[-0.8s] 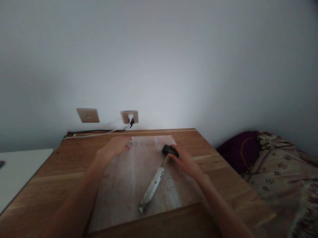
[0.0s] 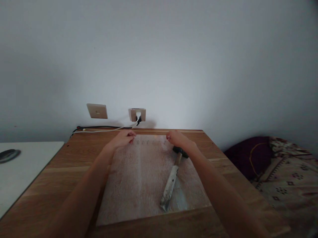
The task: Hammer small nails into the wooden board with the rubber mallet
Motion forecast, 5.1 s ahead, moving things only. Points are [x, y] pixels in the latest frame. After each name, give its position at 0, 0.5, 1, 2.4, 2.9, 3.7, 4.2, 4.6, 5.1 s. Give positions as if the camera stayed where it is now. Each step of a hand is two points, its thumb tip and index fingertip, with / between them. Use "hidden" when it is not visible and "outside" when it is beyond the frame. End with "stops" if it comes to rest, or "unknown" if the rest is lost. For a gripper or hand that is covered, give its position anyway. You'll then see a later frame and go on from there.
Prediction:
pale square wooden board: [150, 174] [150, 174] [150, 174] [150, 174] [150, 174] [153, 170] [139, 170] [103, 172] [126, 172]
bunch of small metal nails: [150, 141] [149, 141] [146, 141] [138, 140] [143, 143] [149, 159] stops
left hand: [134, 136]/[136, 137] [137, 143]/[137, 143] [139, 135]/[140, 139] [138, 133]/[137, 133] [147, 138]/[146, 141] [147, 163]/[150, 158] [119, 198]/[124, 188] [57, 209]/[68, 196] [79, 215]/[89, 207]
right hand: [165, 141]/[167, 140] [162, 138]/[161, 141] [154, 139]/[153, 141] [149, 138]/[147, 141] [146, 131]/[141, 131] [197, 180]/[194, 172] [184, 195]/[181, 183] [150, 204]/[148, 185] [174, 193]/[170, 186]

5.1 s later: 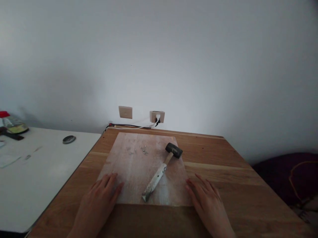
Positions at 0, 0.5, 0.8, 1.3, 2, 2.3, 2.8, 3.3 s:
pale square wooden board: [146, 164] [164, 171] stops
black rubber mallet with white handle: [162, 169] [188, 174] [195, 179] [209, 171] [208, 166] [207, 165] [205, 165] [204, 164]
small metal nail: hidden hidden hidden [161, 146] [187, 144] [187, 144] [185, 144] [182, 144]
left hand: [114, 187]/[119, 184] [156, 159]/[161, 158] [157, 151]/[162, 151] [154, 148]/[158, 150] [185, 146]/[187, 146] [185, 147]/[187, 146] [184, 147]/[187, 140] [162, 152]/[162, 151]
right hand: [189, 189]/[186, 183] [186, 178]/[184, 173] [194, 181]/[195, 173] [204, 171]/[203, 161] [202, 164]/[204, 156] [203, 164]/[203, 156] [202, 164]/[198, 153] [201, 164]/[198, 155]

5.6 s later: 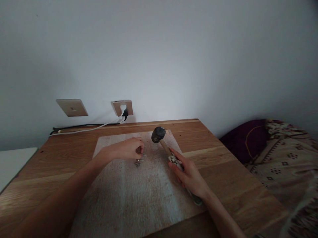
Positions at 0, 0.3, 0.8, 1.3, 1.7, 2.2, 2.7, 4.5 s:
black rubber mallet with white handle: hidden [175, 159] [174, 160] [171, 155] [170, 156] [166, 159] [170, 156] hidden
small metal nail: [142, 154] [146, 139] [150, 139] [148, 138] [148, 138] [145, 138] hidden hidden
left hand: [138, 155]/[140, 156] [143, 142]/[146, 143] [146, 140]/[150, 142] [146, 142]/[150, 138] [147, 142]/[150, 135] [143, 143]/[147, 134] [147, 150]/[150, 148] [135, 160]/[138, 158]

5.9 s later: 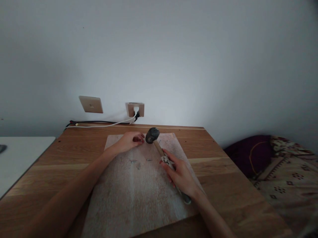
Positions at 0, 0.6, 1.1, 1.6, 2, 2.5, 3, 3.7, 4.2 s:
black rubber mallet with white handle: [165, 161] [160, 159] [160, 159] [159, 161] [169, 155] [167, 155] [165, 157] [155, 159] [155, 161]
small metal nail: hidden hidden hidden hidden [148, 159] [134, 140] stops
right hand: [162, 162]/[161, 149] [157, 162]/[157, 149] [156, 161]/[156, 149] [156, 162]/[155, 149] [164, 155]/[166, 144] [162, 157]/[164, 145] [160, 158]/[162, 146] [150, 162]/[150, 149] [151, 164]/[151, 150]

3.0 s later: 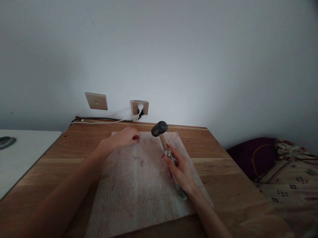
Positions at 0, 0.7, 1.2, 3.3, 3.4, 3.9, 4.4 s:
black rubber mallet with white handle: [168, 155] [159, 157] [159, 159] [154, 158] [160, 153] [164, 152] [161, 155]
small metal nail: hidden hidden hidden hidden hidden [140, 153] [129, 139]
left hand: [137, 140]/[138, 144] [139, 142]/[143, 136] [137, 152]/[135, 146] [128, 145]/[128, 142] [133, 154]/[137, 152] [137, 155]/[140, 155] [129, 141]/[130, 141]
right hand: [164, 156]/[166, 145] [154, 159]/[154, 147] [155, 161]/[154, 148] [150, 159]/[149, 146] [155, 155]/[156, 143] [160, 153]/[161, 142] [156, 156]/[157, 145]

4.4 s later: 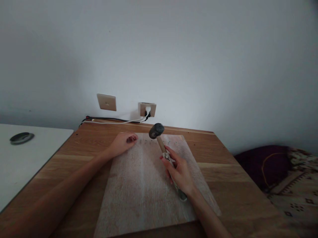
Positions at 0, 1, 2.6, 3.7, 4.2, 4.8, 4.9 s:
pale square wooden board: [153, 178] [153, 178] [197, 172] [155, 175] [153, 177] stops
black rubber mallet with white handle: [166, 157] [154, 161] [169, 178] stops
left hand: [136, 141]/[136, 142] [133, 143]/[136, 135] [177, 189]/[175, 172] [123, 199]/[127, 187] [136, 140]/[140, 142] [139, 128]/[137, 129] [136, 127]/[135, 130]
right hand: [163, 158]/[163, 146] [152, 163]/[153, 148] [240, 187]/[234, 178] [212, 202]/[207, 189] [175, 140]/[177, 141] [167, 137]/[173, 140] [166, 142]/[170, 141]

